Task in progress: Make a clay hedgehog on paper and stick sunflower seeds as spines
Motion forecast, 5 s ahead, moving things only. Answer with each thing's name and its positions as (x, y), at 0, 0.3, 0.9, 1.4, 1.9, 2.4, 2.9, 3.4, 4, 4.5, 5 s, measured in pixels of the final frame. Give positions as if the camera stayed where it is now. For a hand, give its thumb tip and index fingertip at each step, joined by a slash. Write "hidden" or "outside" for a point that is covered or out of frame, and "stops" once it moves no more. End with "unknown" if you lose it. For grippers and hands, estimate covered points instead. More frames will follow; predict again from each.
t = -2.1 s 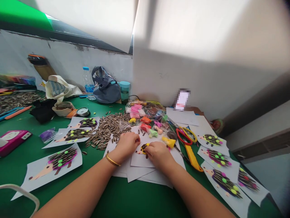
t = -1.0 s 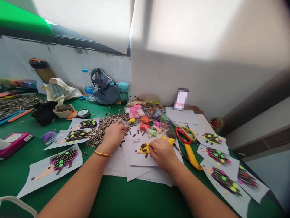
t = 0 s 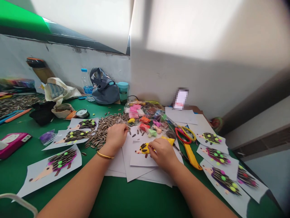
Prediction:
striped sunflower seed: hidden (135, 126) (148, 142) (148, 144) (146, 143) (145, 143) (147, 144) hidden hidden hidden hidden
left hand: (125, 130)/(127, 131) (134, 131)/(136, 126) (149, 143)/(148, 143) (148, 144)/(148, 151) (145, 146)/(144, 150) (144, 144)/(144, 149) (146, 145)/(144, 151) (133, 134)/(130, 140) (138, 138)/(137, 140) (144, 140)/(143, 139) (144, 138)/(144, 139)
right hand: (150, 146)/(150, 150) (150, 145)/(148, 145) (150, 144)/(149, 143) (149, 145)/(146, 145) (149, 146)/(146, 146) (148, 145)/(145, 146) (149, 146)/(147, 150) (162, 138)/(160, 141) (159, 139)/(160, 142) (155, 138)/(156, 141) (152, 138)/(152, 141)

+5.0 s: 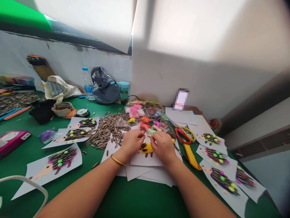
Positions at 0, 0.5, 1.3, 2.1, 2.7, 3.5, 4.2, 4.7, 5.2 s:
striped sunflower seed: (146, 136) (148, 138) (149, 145) (147, 147) (145, 146) hidden hidden hidden hidden
striped sunflower seed: hidden hidden hidden hidden hidden (138, 134) (148, 142) (150, 148) (150, 147)
left hand: (144, 137)/(145, 138) (147, 137)/(147, 140) (140, 141)/(141, 143) (139, 143)/(142, 144) (139, 143)/(141, 144) (137, 134)/(136, 136) (144, 140)/(145, 142) (139, 141)/(140, 143) (139, 141)/(140, 143)
right hand: (152, 138)/(152, 141) (150, 139)/(148, 138) (152, 146)/(149, 144) (149, 148)/(146, 150) (148, 148)/(145, 150) (156, 140)/(153, 140) (152, 143)/(151, 142) (154, 148)/(150, 150) (154, 148)/(150, 149)

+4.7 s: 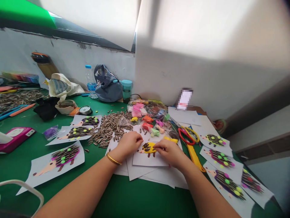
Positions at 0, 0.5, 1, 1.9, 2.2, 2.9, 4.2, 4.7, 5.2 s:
left hand: (141, 140)/(142, 142) (141, 140)/(142, 142) (141, 140)/(142, 142) (141, 140)/(142, 142) (142, 140)/(142, 142) (142, 141)/(142, 142) (141, 142)/(143, 141) (140, 142)/(143, 143) (138, 134)/(138, 137)
right hand: (157, 148)/(152, 150) (156, 148)/(152, 148) (156, 150)/(152, 150) (157, 152)/(154, 154) (155, 152)/(152, 155) (155, 151)/(152, 151) (152, 151)/(152, 155) (159, 144)/(154, 142) (158, 146)/(152, 145)

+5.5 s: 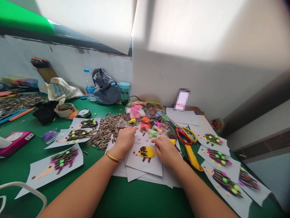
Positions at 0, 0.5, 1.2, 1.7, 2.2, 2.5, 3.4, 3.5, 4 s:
striped sunflower seed: hidden (149, 141) (150, 139) (149, 138) (146, 141) (145, 139) (145, 137) (145, 137) hidden
left hand: (133, 133)/(138, 130) (149, 142)/(150, 139) (149, 140)/(150, 142) (149, 140)/(147, 145) (144, 143)/(143, 146) (143, 143)/(143, 145) (144, 141)/(144, 144) (145, 141)/(146, 143) (149, 138)/(148, 142)
right hand: (156, 145)/(151, 143) (153, 143)/(149, 143) (152, 142)/(149, 138) (152, 142)/(148, 139) (149, 144)/(145, 142) (149, 142)/(144, 140) (149, 141)/(144, 137) (151, 140)/(145, 137) (152, 138)/(148, 137)

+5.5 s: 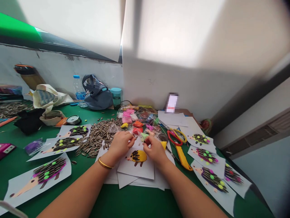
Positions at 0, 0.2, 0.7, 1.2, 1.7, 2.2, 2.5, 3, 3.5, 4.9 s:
striped sunflower seed: (144, 143) (144, 144) (143, 144) (144, 146) (143, 145) (143, 146) (142, 146) (142, 147) (143, 147) (141, 152)
left hand: (135, 139)/(133, 142) (132, 141)/(132, 143) (135, 145)/(132, 146) (134, 145)/(132, 144) (131, 150)/(129, 149) stops
right hand: (145, 144)/(145, 144) (146, 145)/(146, 146) (146, 144)/(145, 144) (146, 146)/(145, 147) (146, 146)/(141, 144) (146, 148)/(142, 144) (145, 148)/(143, 148) (146, 148)/(142, 148) (146, 148)/(142, 146) (144, 151)/(140, 152)

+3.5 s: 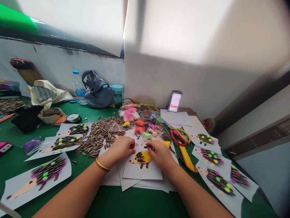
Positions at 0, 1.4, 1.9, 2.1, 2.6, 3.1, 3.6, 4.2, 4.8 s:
striped sunflower seed: (145, 147) (144, 152) (143, 153) (143, 153) hidden hidden hidden hidden hidden
striped sunflower seed: (136, 145) (136, 145) (136, 145) (136, 145) (137, 145) (145, 145) (146, 145) (145, 145) (146, 150)
left hand: (134, 151)/(132, 150) (134, 151)/(133, 150) (134, 151)/(133, 150) (135, 148)/(133, 149) (135, 144)/(135, 146) (144, 146)/(146, 147) (143, 146)/(145, 147) (135, 150)/(136, 148) (134, 149)/(135, 149)
right hand: (149, 148)/(145, 146) (147, 151)/(143, 152) (146, 151)/(143, 152) (147, 152)/(143, 152) (149, 147)/(144, 146) (147, 146)/(143, 145) (147, 146)/(146, 146) (149, 145)/(147, 145) (149, 150)/(147, 152)

